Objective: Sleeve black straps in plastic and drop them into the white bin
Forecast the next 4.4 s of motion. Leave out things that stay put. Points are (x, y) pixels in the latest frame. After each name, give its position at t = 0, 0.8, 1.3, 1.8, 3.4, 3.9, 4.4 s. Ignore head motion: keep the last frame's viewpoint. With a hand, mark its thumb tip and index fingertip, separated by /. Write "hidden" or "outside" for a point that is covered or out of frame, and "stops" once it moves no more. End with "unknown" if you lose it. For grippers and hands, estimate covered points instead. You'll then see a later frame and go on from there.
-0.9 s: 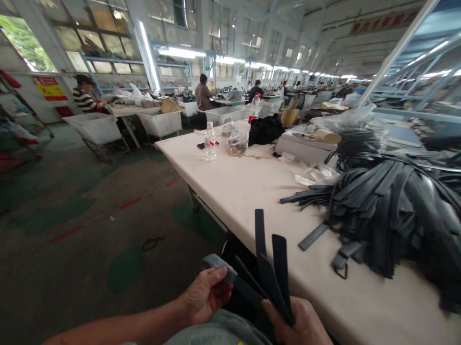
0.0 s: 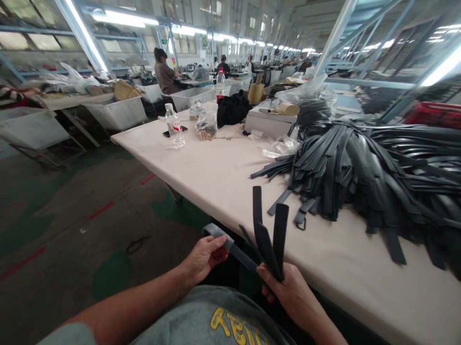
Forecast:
bunch of black straps: (271, 247) (278, 318) (328, 302) (381, 285) hidden hidden hidden
black strap in plastic sleeve: (227, 243) (234, 248) (226, 257) (222, 218) hidden hidden hidden
left hand: (228, 238)/(227, 240) (237, 247)/(234, 251) (199, 218)/(207, 218) (226, 224)/(229, 218) (304, 302)/(297, 289) (295, 316)/(289, 307) (279, 312)/(279, 305)
right hand: (256, 263)/(259, 279) (256, 291)/(250, 279) unknown

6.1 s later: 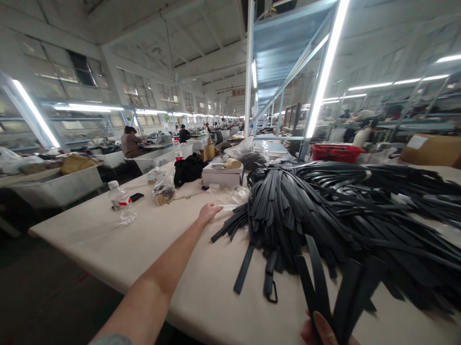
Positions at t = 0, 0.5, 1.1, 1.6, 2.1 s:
bunch of black straps: hidden hidden (346, 316) (256, 296) (276, 299)
clear plastic sleeve: (228, 207) (229, 204) (230, 245) (236, 296) (245, 298)
left hand: (221, 206)/(218, 206) (224, 203)/(221, 201) (206, 287)/(205, 294) outside outside

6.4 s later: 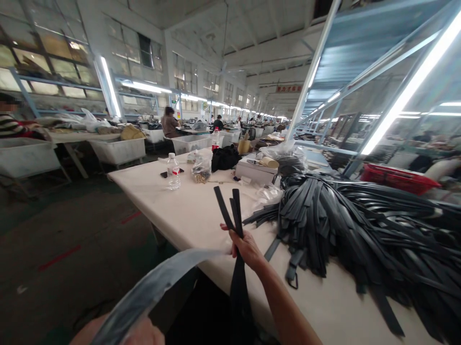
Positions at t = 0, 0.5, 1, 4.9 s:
bunch of black straps: (237, 240) (238, 245) (270, 238) (345, 331)
clear plastic sleeve: (162, 278) (118, 186) (45, 200) (196, 236)
black strap: hidden hidden (98, 233) (193, 243)
right hand: (230, 230)/(223, 231) (233, 238)/(229, 242) (262, 231)/(260, 229) outside/(286, 337)

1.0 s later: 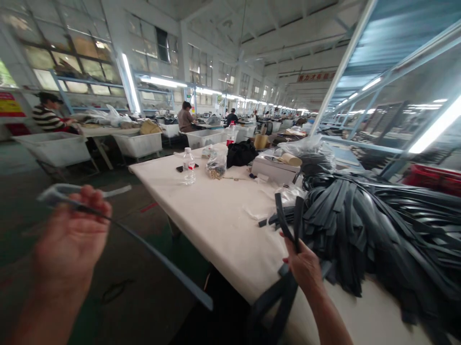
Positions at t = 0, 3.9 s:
bunch of black straps: (292, 244) outside
clear plastic sleeve: (72, 193) (213, 236)
black strap: (119, 226) (211, 244)
left hand: (81, 212)/(92, 205) (216, 256)/(219, 250)
right hand: (284, 236)/(281, 233) outside

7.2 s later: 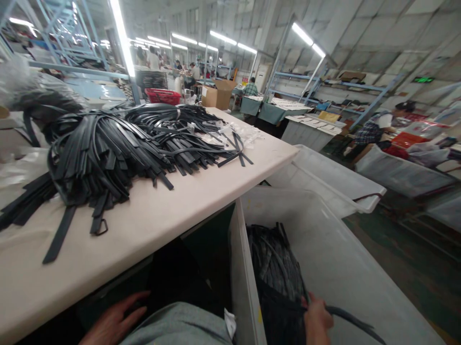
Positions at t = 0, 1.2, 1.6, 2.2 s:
bunch of black straps: (317, 309) (57, 279) (131, 212) (115, 229)
left hand: (143, 307)/(150, 295) (45, 295)/(84, 294) outside/(11, 241) (13, 279)/(32, 276)

